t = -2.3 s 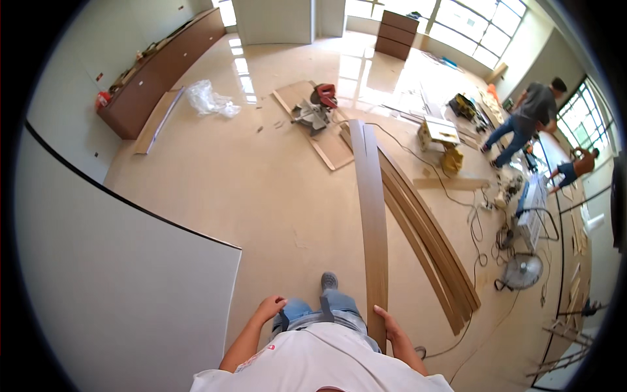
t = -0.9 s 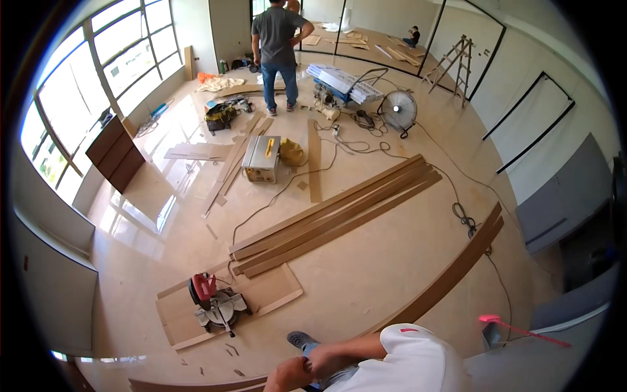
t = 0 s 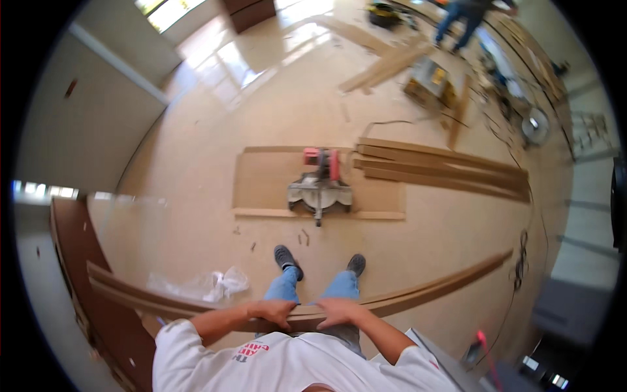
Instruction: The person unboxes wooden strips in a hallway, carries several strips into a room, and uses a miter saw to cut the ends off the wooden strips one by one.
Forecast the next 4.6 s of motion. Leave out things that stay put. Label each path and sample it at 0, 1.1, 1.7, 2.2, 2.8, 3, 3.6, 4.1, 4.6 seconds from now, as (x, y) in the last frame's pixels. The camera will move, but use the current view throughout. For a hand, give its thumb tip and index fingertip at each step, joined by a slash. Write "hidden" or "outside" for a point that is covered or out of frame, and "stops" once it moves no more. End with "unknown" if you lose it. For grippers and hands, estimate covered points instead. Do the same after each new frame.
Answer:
bundle of wooden strips: (307, 318) (315, 278) (291, 245) (285, 241) (285, 242) (271, 241) (258, 248) (248, 240) (239, 226)
left hand: (289, 331)/(293, 311) (266, 281)/(271, 271) (238, 248)/(242, 238) (239, 239)/(239, 230) (267, 249)/(271, 236) (279, 244)/(281, 239) (251, 250)/(251, 245) (256, 243)/(258, 232) (246, 227)/(248, 220)
right hand: (323, 327)/(322, 306) (334, 290)/(335, 269) (311, 255)/(313, 244) (304, 246)/(303, 238) (304, 246)/(302, 237) (305, 248)/(301, 238) (343, 250)/(341, 240) (291, 241)/(291, 238) (307, 211)/(311, 205)

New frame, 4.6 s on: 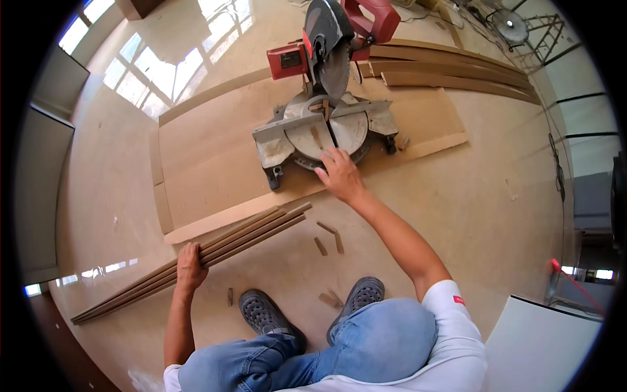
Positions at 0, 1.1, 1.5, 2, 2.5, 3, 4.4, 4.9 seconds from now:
bundle of wooden strips: (186, 267) (174, 255) (172, 256) (169, 261) (152, 239) (138, 240) (144, 215) (139, 217)
wooden strip: hidden hidden hidden hidden hidden hidden (151, 234) (190, 205)
left hand: (201, 263)/(199, 247) (193, 254)/(189, 242) (192, 257)/(188, 243) (187, 257)/(183, 245) (173, 236)/(169, 219) (155, 227)/(150, 207) (207, 202)/(201, 196) (276, 147)/(275, 136)
right hand: (313, 174)/(318, 156) (306, 109)/(309, 106) (292, 199)/(290, 194) (352, 202)/(356, 201) (342, 191)/(349, 189) (339, 194)/(341, 192) (413, 121)/(412, 119) outside

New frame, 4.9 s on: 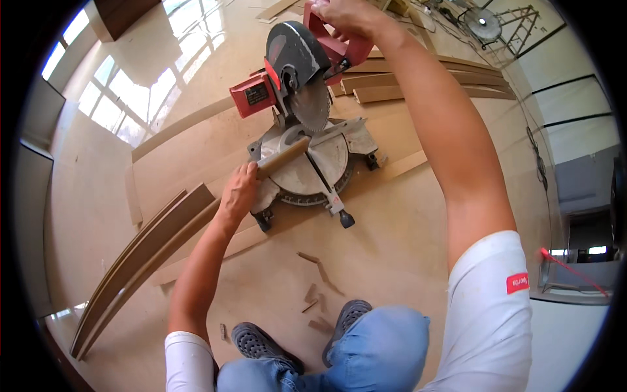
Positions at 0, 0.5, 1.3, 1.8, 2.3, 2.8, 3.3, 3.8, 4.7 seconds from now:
wooden strip: (176, 245) (230, 219) (190, 235) (196, 217) (191, 223) (188, 226) (178, 234) (175, 255) (141, 337)
red miter saw: (306, 113) (301, 113) (308, 117) (317, 122) (320, 123) (322, 128) (324, 136) (322, 129) (319, 115)
left hand: (258, 179)/(256, 168) (266, 183)/(264, 173) (277, 181)/(268, 174) (278, 180)/(270, 174) (279, 178)/(271, 173) (279, 178)/(271, 173) (276, 176)/(271, 173) (278, 176)/(270, 170) (202, 328)/(195, 315)
right hand: (318, 7)/(317, 11) (316, 9)/(314, 10) (316, 6)/(318, 11) (333, 20)/(343, 30) (343, 25)/(351, 34) (359, 40)/(364, 47) (395, 108)/(393, 103) (377, 63)/(375, 63) (326, 6)/(337, 21)

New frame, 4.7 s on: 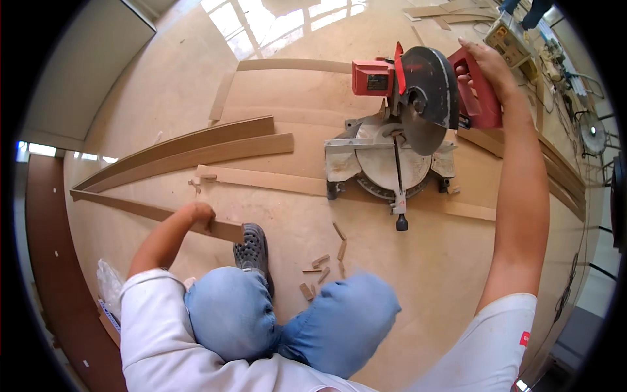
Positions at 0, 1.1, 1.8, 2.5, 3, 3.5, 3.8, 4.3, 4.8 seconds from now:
wooden strip: (152, 213) (123, 239) stops
wooden strip: (181, 161) (177, 164) (236, 176) (247, 159) (260, 161) (248, 161) (251, 160) (244, 159) (230, 162)
red miter saw: (409, 122) (396, 121) (405, 121) (412, 128) (413, 127) (414, 129) (419, 131) (410, 142) (406, 144)
left hand: (206, 237)/(207, 224) (236, 160)/(234, 141) (311, 162)/(311, 143) (337, 153)/(334, 142) (343, 154)/(341, 144) stops
right hand: (457, 38)/(460, 54) (458, 46)/(457, 60) (441, 40)/(443, 54) (442, 30)/(442, 45) (448, 33)/(446, 55) (460, 53)/(457, 73) (467, 68)/(465, 85) (469, 140)/(468, 133) (469, 144)/(468, 135)

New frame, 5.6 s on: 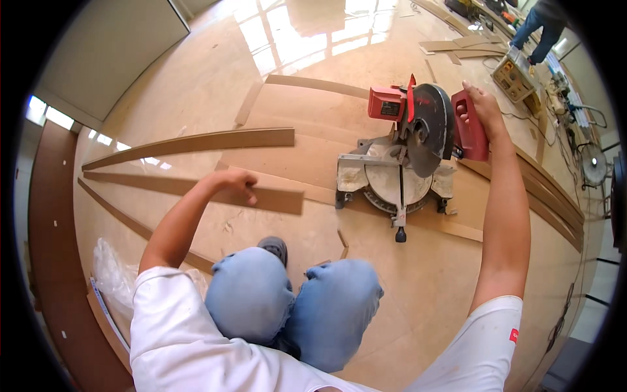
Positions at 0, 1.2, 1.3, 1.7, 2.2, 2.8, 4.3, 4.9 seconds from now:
wooden strip: (186, 187) hidden hidden (184, 203) stops
wooden strip: hidden (220, 149) (209, 148) (204, 155) (261, 168) (259, 159) (269, 160) (265, 161)
left hand: (253, 204)/(246, 190) (266, 150)/(265, 134) (265, 151)/(265, 138) (267, 161)/(259, 157) (354, 176)/(350, 160) (364, 169)/(361, 161) (367, 169)/(365, 159) (368, 169)/(366, 159)
right hand: (465, 80)/(464, 95) (465, 84)/(462, 93) (465, 84)/(462, 94) (463, 81)/(464, 96) (465, 84)/(466, 99) (458, 78)/(457, 96) (466, 88)/(465, 104) (473, 123)/(471, 127)

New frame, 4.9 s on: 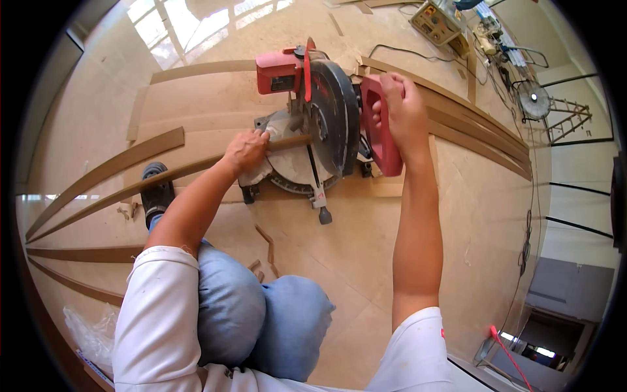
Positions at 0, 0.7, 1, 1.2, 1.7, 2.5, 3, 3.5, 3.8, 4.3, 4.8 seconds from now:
red miter saw: (317, 125) (316, 135) (316, 133) (317, 137) (315, 138) (322, 122) (325, 111) (317, 110) stops
left hand: (269, 151)/(264, 140) (266, 148)/(264, 140) (268, 149)/(264, 140) (267, 148)/(265, 139) (269, 150)/(264, 140) (258, 155)/(255, 143) (247, 156)/(244, 144) (249, 155)/(244, 147) (250, 154)/(246, 150) (249, 152)/(245, 148) (245, 157)/(240, 146)
right hand: (384, 76)/(383, 80) (384, 141)/(387, 127) (384, 132)/(387, 121) (382, 142)/(387, 129) (381, 149)/(386, 135) (378, 39)/(375, 55) (364, 8)/(363, 25) (365, 12)/(369, 35) (370, 17)/(374, 39) (368, 15)/(373, 37) (353, 3)/(354, 19)

